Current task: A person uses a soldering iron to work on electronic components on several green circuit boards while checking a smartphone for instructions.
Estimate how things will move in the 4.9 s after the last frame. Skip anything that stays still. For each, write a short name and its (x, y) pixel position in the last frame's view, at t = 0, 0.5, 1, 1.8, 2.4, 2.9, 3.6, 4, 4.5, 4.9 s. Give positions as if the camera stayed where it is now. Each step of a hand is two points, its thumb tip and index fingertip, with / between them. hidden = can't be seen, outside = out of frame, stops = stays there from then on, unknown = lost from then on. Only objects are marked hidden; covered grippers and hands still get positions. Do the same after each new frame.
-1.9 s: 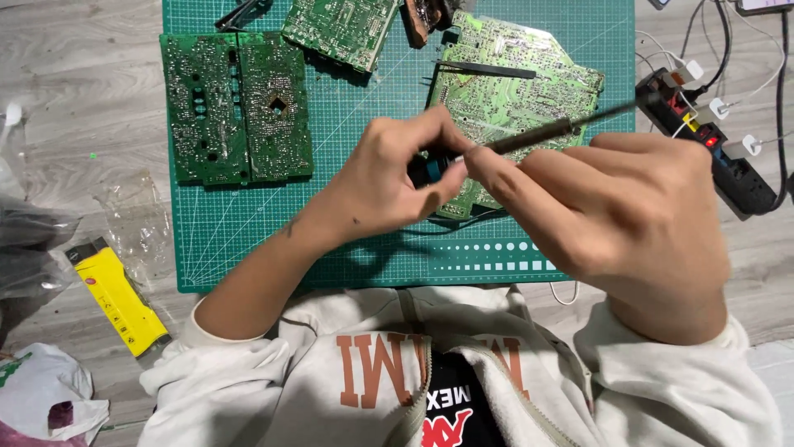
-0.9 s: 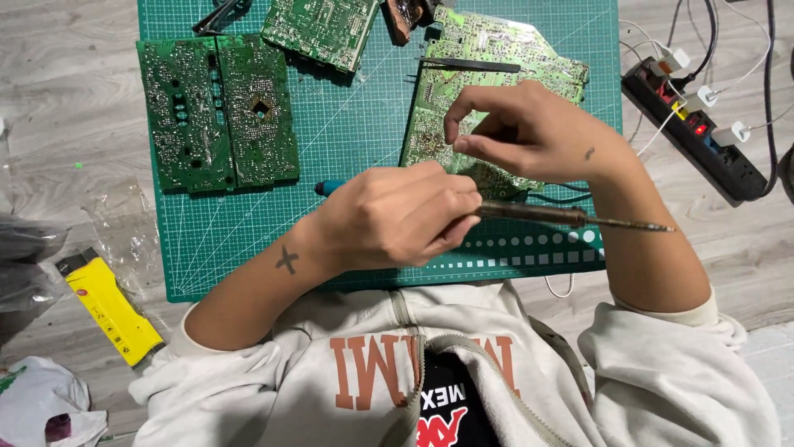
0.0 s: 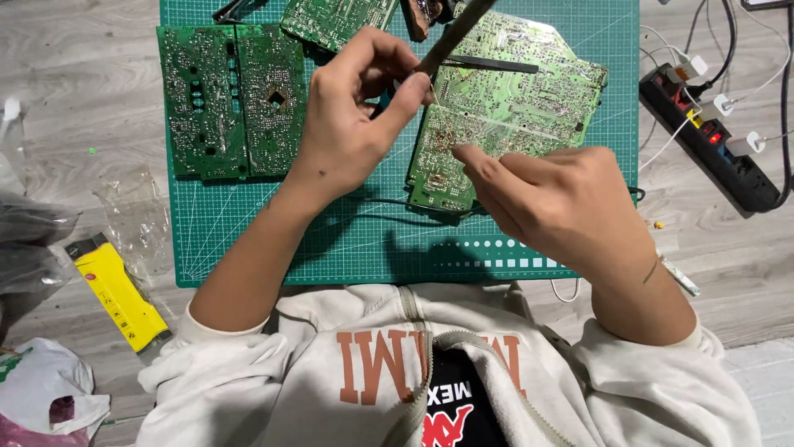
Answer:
soldering iron with teal handle: (424, 71) (417, 73) (424, 78) (438, 115) (474, 154) (501, 212) (437, 122) (429, 109) (428, 110) (422, 103)
left hand: (424, 84)/(416, 68) (413, 84)/(413, 73) (419, 86)/(424, 83) (439, 112)/(444, 117) (469, 157)/(476, 162) (488, 221)/(488, 215) (428, 126)/(427, 114) (420, 110)/(415, 102) (417, 113)/(415, 101) (415, 106)/(401, 99)
right hand: (487, 169)/(466, 146) (493, 164)/(472, 144) (491, 185)/(462, 171) (470, 170)/(489, 103) (488, 187)/(499, 177) (501, 131)/(501, 120) (523, 149)/(492, 144) (539, 158)/(503, 139) stops

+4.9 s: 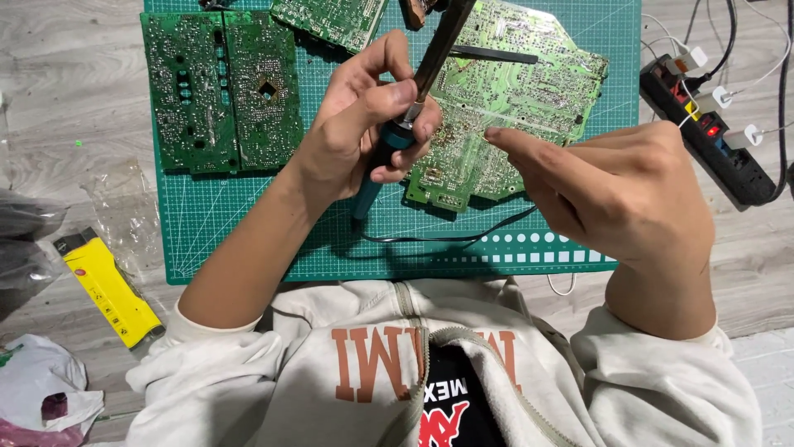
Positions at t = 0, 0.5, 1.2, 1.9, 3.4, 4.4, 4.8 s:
soldering iron with teal handle: (418, 94) (418, 92) (483, 197) (491, 219) (467, 191) (466, 188) (456, 183)
left hand: (410, 98)/(395, 90) (416, 99)/(404, 89) (476, 210)/(478, 188) (483, 224)/(494, 207) (457, 223)/(460, 177) (461, 209)/(459, 177) (443, 209)/(454, 172)
right hand: (536, 148)/(500, 134) (524, 161)/(502, 151) (527, 165)/(497, 155) (498, 137)/(492, 137) (490, 214)/(479, 170) (480, 189)/(495, 165) (521, 168)/(526, 154)

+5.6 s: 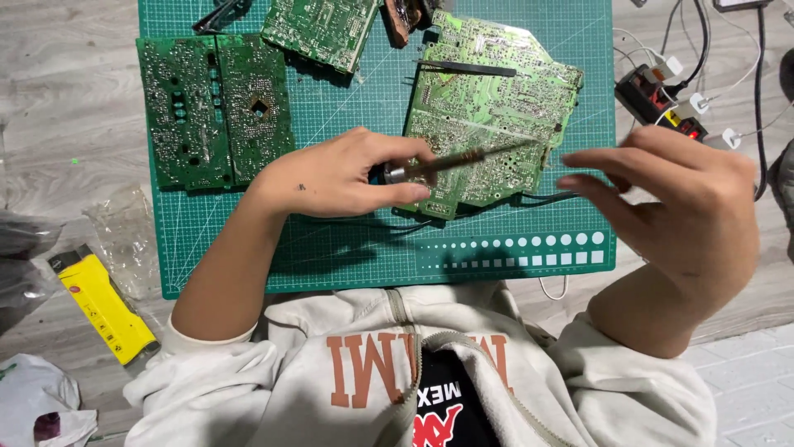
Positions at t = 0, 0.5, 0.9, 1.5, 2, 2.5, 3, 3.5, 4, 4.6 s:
soldering iron with teal handle: (409, 170) (373, 137) (370, 122) (386, 135) (367, 120) (402, 148) (393, 140) (408, 140) (388, 120) (409, 132)
left hand: (417, 191)/(426, 177) (387, 156)/(375, 177) (435, 148)/(442, 79) (439, 165)/(438, 164) (422, 141)/(420, 146) (461, 186)/(469, 81) (437, 160)/(444, 166) (437, 152)/(437, 165) (428, 123)/(436, 138) (407, 100)/(434, 91)
right hand: (567, 172)/(572, 159) (764, 73)/(766, 77) (572, 123)/(574, 130) (585, 126)/(583, 134) (705, 123)/(714, 123) (629, 156)/(636, 153) (650, 131)/(655, 127) (469, 198)/(462, 142) (453, 152)/(431, 105) (478, 114)/(469, 104)

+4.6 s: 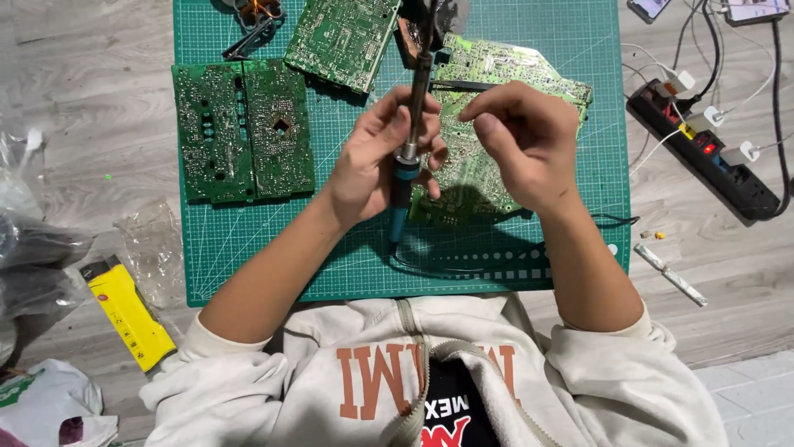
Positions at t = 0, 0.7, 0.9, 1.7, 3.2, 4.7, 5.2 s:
soldering iron with teal handle: (411, 142) (456, 150) (457, 144) (424, 143) (438, 141) (438, 143) (438, 150)
left hand: (408, 112)/(434, 104) (456, 170)/(465, 140) (458, 164)/(472, 161) (425, 147)/(443, 159) (446, 172)/(450, 113) (431, 155)/(450, 144) (434, 156)/(450, 165)
right hand: (476, 124)/(467, 115) (462, 131)/(457, 120) (465, 124)/(468, 113) (489, 124)/(496, 110) (452, 145)/(481, 158) (508, 127)/(486, 111) (486, 119)/(487, 105)

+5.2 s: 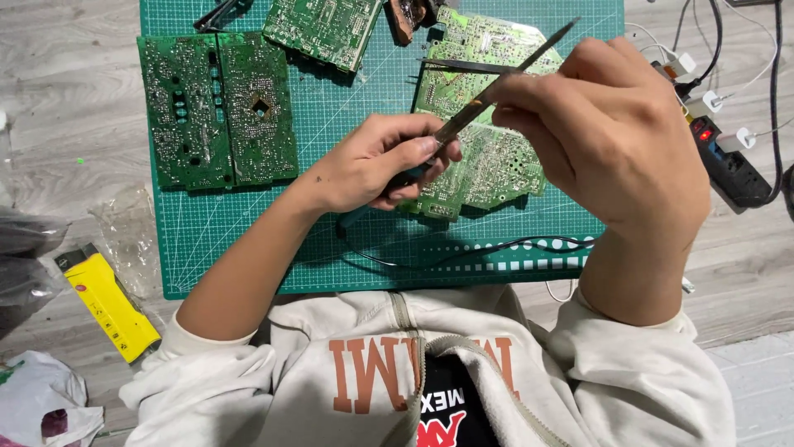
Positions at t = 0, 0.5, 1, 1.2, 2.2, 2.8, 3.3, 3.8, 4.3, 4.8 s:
soldering iron with teal handle: (439, 139) (443, 143) (448, 144) (447, 144) (441, 142) (440, 147) (439, 153) (435, 163) (435, 158) (432, 144)
left hand: (435, 147)/(453, 156) (436, 149)/(454, 164) (442, 151)/(454, 167) (441, 149)/(456, 166) (433, 141)/(438, 158) (431, 152)/(440, 155) (427, 155)/(433, 162) (423, 175)/(435, 166) (420, 166)/(431, 162) (420, 155)/(426, 151)
right hand: (496, 106)/(499, 91) (488, 130)/(502, 124) (480, 131)/(493, 128) (481, 131)/(491, 126) (464, 138)/(481, 138) (459, 144)/(472, 142) (463, 146)/(471, 148) (454, 157)/(470, 164) (447, 148)/(457, 157) (446, 147)/(448, 148)

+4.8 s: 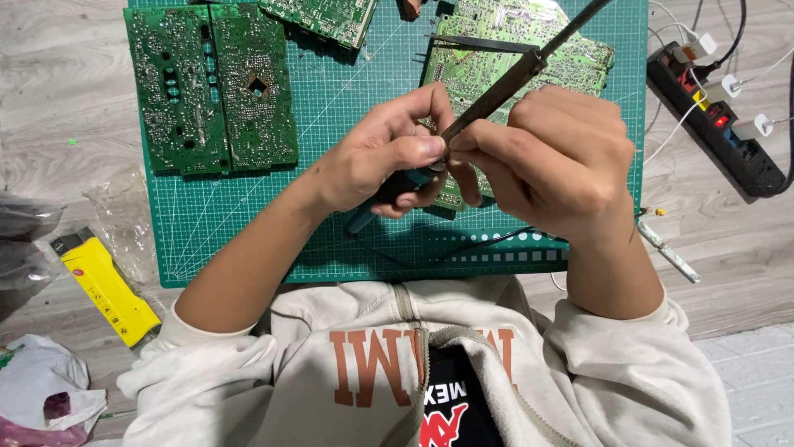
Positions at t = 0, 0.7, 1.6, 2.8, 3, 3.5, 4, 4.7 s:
soldering iron with teal handle: (448, 135) (446, 135) (445, 130) (437, 123) (441, 130) (447, 135) (454, 130) (457, 124)
left hand: (435, 147)/(441, 142) (433, 137)/(443, 155) (443, 138)/(441, 177) (432, 112)/(433, 158) (433, 118)/(445, 135) (444, 118)/(452, 129) (448, 126)/(445, 133) (448, 134)/(449, 157)
right hand: (463, 139)/(466, 140) (457, 138)/(464, 139) (456, 127)/(449, 123) (471, 118)/(467, 111) (463, 116)/(460, 115) (474, 128)/(468, 124) (476, 125)/(476, 127) (476, 120)/(478, 128)

